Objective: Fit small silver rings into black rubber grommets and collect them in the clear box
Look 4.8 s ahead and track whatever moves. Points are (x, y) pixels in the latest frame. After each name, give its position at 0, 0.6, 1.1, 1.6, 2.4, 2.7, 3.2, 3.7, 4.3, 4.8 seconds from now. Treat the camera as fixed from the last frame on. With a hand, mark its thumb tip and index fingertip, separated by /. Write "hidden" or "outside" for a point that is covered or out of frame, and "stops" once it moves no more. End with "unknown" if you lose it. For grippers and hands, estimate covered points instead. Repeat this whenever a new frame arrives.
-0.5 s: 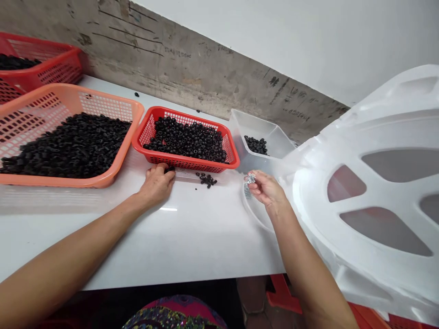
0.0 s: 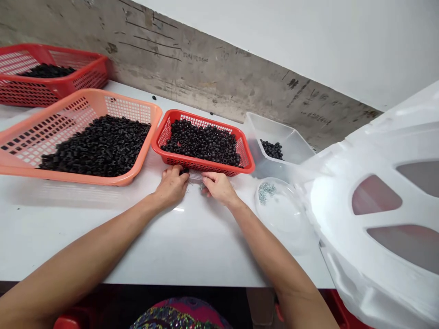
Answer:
bunch of small silver rings: (204, 187) (200, 178) stops
black rubber grommet: hidden hidden hidden hidden hidden hidden hidden (181, 171) (197, 195) (186, 177)
left hand: (188, 180)/(189, 178) (187, 180)/(189, 177) (186, 178)/(188, 174) (187, 179)/(188, 175) (184, 174)/(186, 172) (173, 176)/(179, 172) (171, 183)/(176, 178) (181, 174)/(184, 172) (197, 195)/(200, 190) (187, 181)/(189, 174)
right hand: (204, 179)/(199, 175) (239, 183)/(235, 180) (240, 188)/(237, 178) (239, 188)/(235, 183) (241, 194)/(234, 191) (209, 192)/(203, 195) (201, 193)/(190, 193) (232, 184)/(227, 182) (224, 188)/(217, 188) (224, 189)/(217, 187)

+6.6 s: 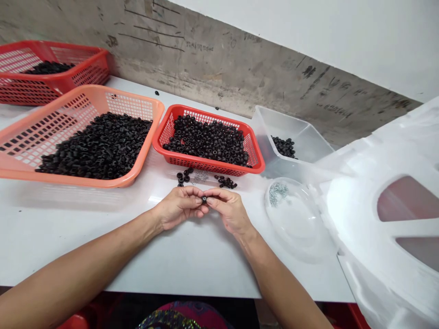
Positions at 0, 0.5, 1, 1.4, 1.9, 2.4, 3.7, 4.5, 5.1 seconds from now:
black rubber grommet: (204, 198) (204, 198) (203, 198) (205, 199) (204, 200) (205, 203) (206, 204) (202, 208) (203, 210)
small black plug: hidden (212, 195) (211, 199) (210, 200) (207, 201) (208, 204) (209, 205) hidden hidden
left hand: (206, 201)/(205, 196) (205, 201)/(205, 195) (206, 200)/(205, 195) (207, 202)/(206, 197) (203, 203)/(207, 202) (205, 206)/(207, 204) (205, 206)/(211, 212) (210, 212)/(215, 195) (211, 212)/(215, 200)
right hand: (208, 199)/(205, 193) (212, 197)/(210, 190) (214, 200)/(210, 196) (214, 202)/(211, 201) (212, 204)/(205, 206) (212, 205)/(210, 209) (208, 207)/(209, 204) (207, 214)/(196, 207) (202, 214)/(193, 211)

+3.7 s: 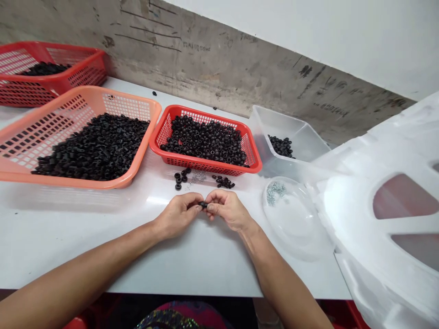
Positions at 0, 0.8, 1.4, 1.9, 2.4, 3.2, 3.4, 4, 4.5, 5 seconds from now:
left hand: (202, 206)/(208, 211) (207, 211)/(212, 195) (208, 211)/(212, 200) (186, 179)/(189, 176) (176, 179)/(180, 175) (177, 185)/(184, 180) (180, 180)/(184, 176) (180, 191)/(181, 193) (178, 184)/(188, 178) (177, 184)/(188, 179)
right hand: (205, 207)/(206, 203) (204, 213)/(193, 207) (199, 214)/(190, 210) (207, 197)/(197, 199) unknown

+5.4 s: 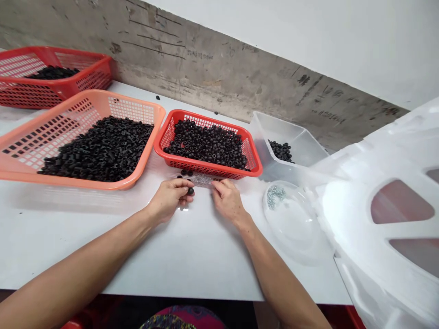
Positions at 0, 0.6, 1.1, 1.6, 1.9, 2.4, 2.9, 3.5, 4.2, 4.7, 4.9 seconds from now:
black rubber grommet: (191, 191) (193, 191) (198, 195) (198, 197) (199, 198) (199, 196) (201, 197) (200, 196) (200, 197) (201, 201) (201, 203)
left hand: (189, 189)/(194, 185) (194, 192)/(194, 186) (199, 198)/(200, 191) (200, 201)/(202, 198) (199, 201)/(202, 198) (202, 197)/(200, 191) (202, 199)/(203, 193) (202, 198)/(201, 194) (202, 200)/(203, 198) (198, 203)/(204, 202) (199, 206)/(204, 205)
right hand: (215, 188)/(209, 184) (204, 190)/(200, 193) (206, 193)/(201, 196) (207, 198)/(198, 201) (207, 199)/(197, 199) (208, 193)/(206, 196) (210, 198)/(205, 193) (210, 197)/(206, 193) (208, 200)/(203, 200) (209, 203)/(202, 206) (207, 204)/(204, 205)

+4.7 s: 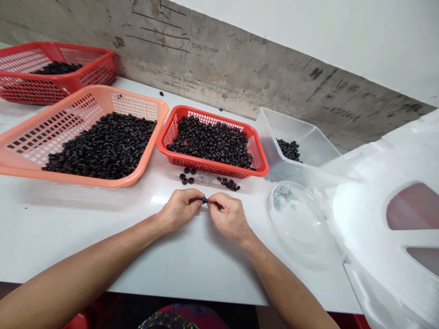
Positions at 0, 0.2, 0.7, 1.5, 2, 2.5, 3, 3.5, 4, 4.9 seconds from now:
black rubber grommet: hidden hidden hidden hidden hidden (191, 182) (191, 182) (191, 182) (187, 180) (196, 191)
left hand: (201, 203)/(208, 202) (202, 206)/(208, 205) (202, 206)/(207, 210) (206, 206)/(210, 199) (200, 198)/(202, 192) (182, 179)/(184, 173) (182, 182)/(187, 175) (191, 184)/(193, 176) (190, 179)/(192, 176) (200, 195)/(200, 188)
right hand: (212, 203)/(206, 206) (210, 204)/(208, 205) (205, 207)/(206, 205) (208, 207)/(201, 202) (210, 201)/(203, 192) (304, 138)/(317, 123) (249, 182)/(243, 177) (240, 191)/(234, 184) (240, 187)/(236, 186) (219, 189)/(209, 189)

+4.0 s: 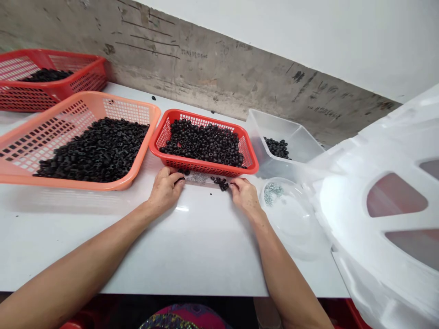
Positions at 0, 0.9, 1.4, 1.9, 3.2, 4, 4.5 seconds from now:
black rubber grommet: (181, 180) (189, 190) (191, 192) (198, 196) (198, 196) stops
left hand: (183, 179)/(186, 176) (193, 194)/(194, 187) (194, 194)/(196, 188) (200, 202)/(201, 194) (200, 201)/(200, 193) (202, 200)/(201, 195) (202, 203)/(202, 197)
right hand: (232, 185)/(229, 185) (212, 188)/(202, 189) (208, 193)/(203, 196) (209, 195)/(204, 198) (209, 194)/(205, 191) (208, 199)/(206, 195) (208, 200)/(205, 201)

